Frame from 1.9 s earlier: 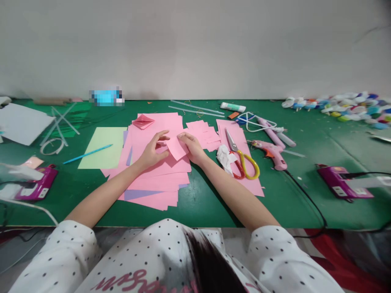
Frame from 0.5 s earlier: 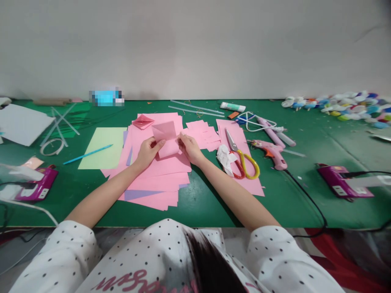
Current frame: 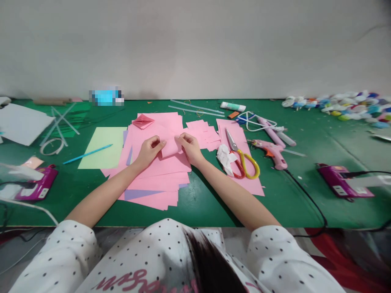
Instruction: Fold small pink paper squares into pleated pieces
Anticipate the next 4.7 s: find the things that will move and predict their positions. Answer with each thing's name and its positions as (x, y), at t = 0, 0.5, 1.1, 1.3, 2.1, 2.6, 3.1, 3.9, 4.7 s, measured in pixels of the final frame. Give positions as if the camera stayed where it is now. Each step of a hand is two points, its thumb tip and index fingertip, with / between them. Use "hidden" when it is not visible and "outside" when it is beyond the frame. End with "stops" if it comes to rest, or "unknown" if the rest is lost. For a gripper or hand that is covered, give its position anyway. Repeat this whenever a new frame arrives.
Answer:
small pink paper square: (170, 144) (170, 146) (169, 145) (169, 145) (168, 153) (166, 151) (166, 152) (166, 153) (169, 141)
left hand: (167, 142)/(159, 149) (164, 139)/(163, 146) (166, 141)/(166, 142) (164, 140)/(160, 141) (168, 144)/(168, 148) (164, 143)/(163, 146) (164, 142)/(164, 143) (160, 146)/(158, 149) (159, 137)/(157, 142)
right hand: (175, 136)/(179, 143) (174, 138)/(174, 135) (172, 139)/(173, 138) (172, 139)/(173, 140) (170, 144)/(171, 146) (175, 143)/(177, 145) (169, 142)/(172, 147) (171, 143)/(174, 148) (181, 131)/(182, 139)

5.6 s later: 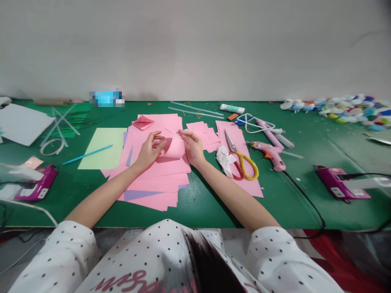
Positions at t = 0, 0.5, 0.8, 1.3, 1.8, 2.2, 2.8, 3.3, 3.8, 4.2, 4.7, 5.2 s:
left hand: (166, 142)/(161, 133) (166, 151)/(169, 137) (166, 147)/(165, 135) (158, 140)/(157, 134) (164, 143)/(164, 142) (164, 148)/(169, 145) (164, 149)/(167, 142) stops
right hand: (182, 135)/(182, 133) (179, 138)/(182, 128) (174, 139)/(177, 137) (183, 136)/(189, 133) (188, 133)/(187, 129) (184, 138)/(189, 138) (181, 141)/(181, 141) (183, 142)/(179, 141) (183, 142)/(179, 141) (184, 143)/(180, 142) (183, 140)/(182, 138) (184, 141)/(184, 139)

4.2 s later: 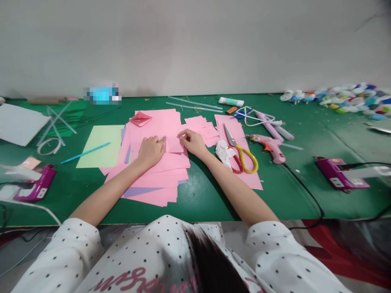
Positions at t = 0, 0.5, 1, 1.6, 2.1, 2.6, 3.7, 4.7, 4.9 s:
small pink paper square: (173, 144) (173, 143) (173, 143) (173, 142) (173, 141) (173, 142) (172, 141) (174, 137) (173, 136)
left hand: (163, 145)/(165, 137) (163, 144)/(165, 137) (163, 145)/(165, 137) (162, 145)/(164, 142) (166, 148)/(164, 153) (166, 149)/(164, 152) (167, 151)/(167, 142) (165, 143)/(159, 130) (164, 142)/(159, 131)
right hand: (182, 138)/(178, 137) (181, 136)/(180, 134) (182, 137)/(182, 134) (179, 138)/(180, 131) (181, 137)/(182, 129) (183, 139)/(183, 130) (182, 135)/(183, 130) (178, 139)/(185, 123) (176, 141)/(182, 124)

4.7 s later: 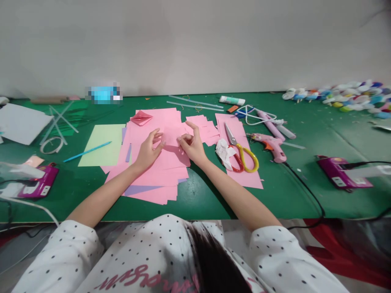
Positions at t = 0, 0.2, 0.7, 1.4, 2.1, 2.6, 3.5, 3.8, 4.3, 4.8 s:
small pink paper square: (174, 136) (173, 135) (171, 139) (172, 145) (172, 146) (170, 147) stops
left hand: (166, 142)/(160, 129) (164, 140)/(159, 130) (164, 140)/(166, 135) (161, 146)/(170, 143) (161, 147)/(170, 144) (168, 145)/(169, 142) (167, 143)/(165, 148) stops
right hand: (178, 138)/(185, 122) (176, 139)/(183, 123) (176, 140)/(177, 135) (182, 143)/(176, 140) (181, 142)/(175, 140) (172, 145)/(172, 140) (171, 143)/(173, 145) stops

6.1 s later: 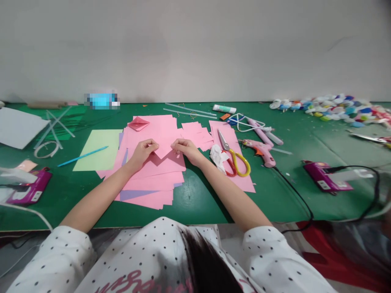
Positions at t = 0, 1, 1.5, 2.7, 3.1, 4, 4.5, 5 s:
small pink paper square: (164, 150) (163, 145) (163, 145) (165, 145) (159, 142) (135, 129) (139, 128) (139, 125)
left hand: (160, 146)/(157, 150) (154, 139)/(152, 146) (153, 139)/(152, 146) (157, 142)/(156, 148) (155, 140)/(151, 146) (135, 131)/(132, 128) (136, 131)/(131, 120) (136, 129)/(133, 125)

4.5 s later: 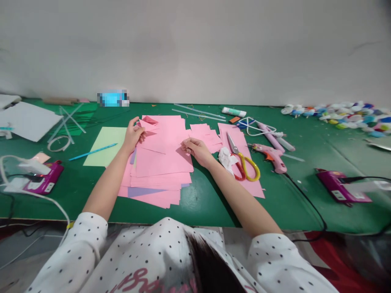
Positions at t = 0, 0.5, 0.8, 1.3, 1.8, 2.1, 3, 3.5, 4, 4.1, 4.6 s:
small pink paper square: (147, 126) (147, 124) (147, 124) (147, 123) (148, 124) (148, 122) (150, 121) stops
left hand: (145, 130)/(140, 118) (145, 127)/(141, 123) (144, 126)/(138, 121) (144, 128)/(134, 121) (148, 128)/(139, 119) (148, 127)/(140, 118) (148, 126)/(143, 113) (148, 126)/(145, 111) (150, 134)/(147, 121) (152, 138)/(149, 126) (158, 146)/(156, 135)
right hand: (182, 141)/(183, 145) (182, 141)/(183, 146) (182, 141)/(182, 146) (156, 138)/(160, 126) (150, 130)/(155, 121) (153, 129)/(156, 120) (149, 125)/(155, 115) (146, 122)/(154, 112) (152, 146)/(156, 125) (155, 149)/(159, 131) (160, 148)/(160, 140)

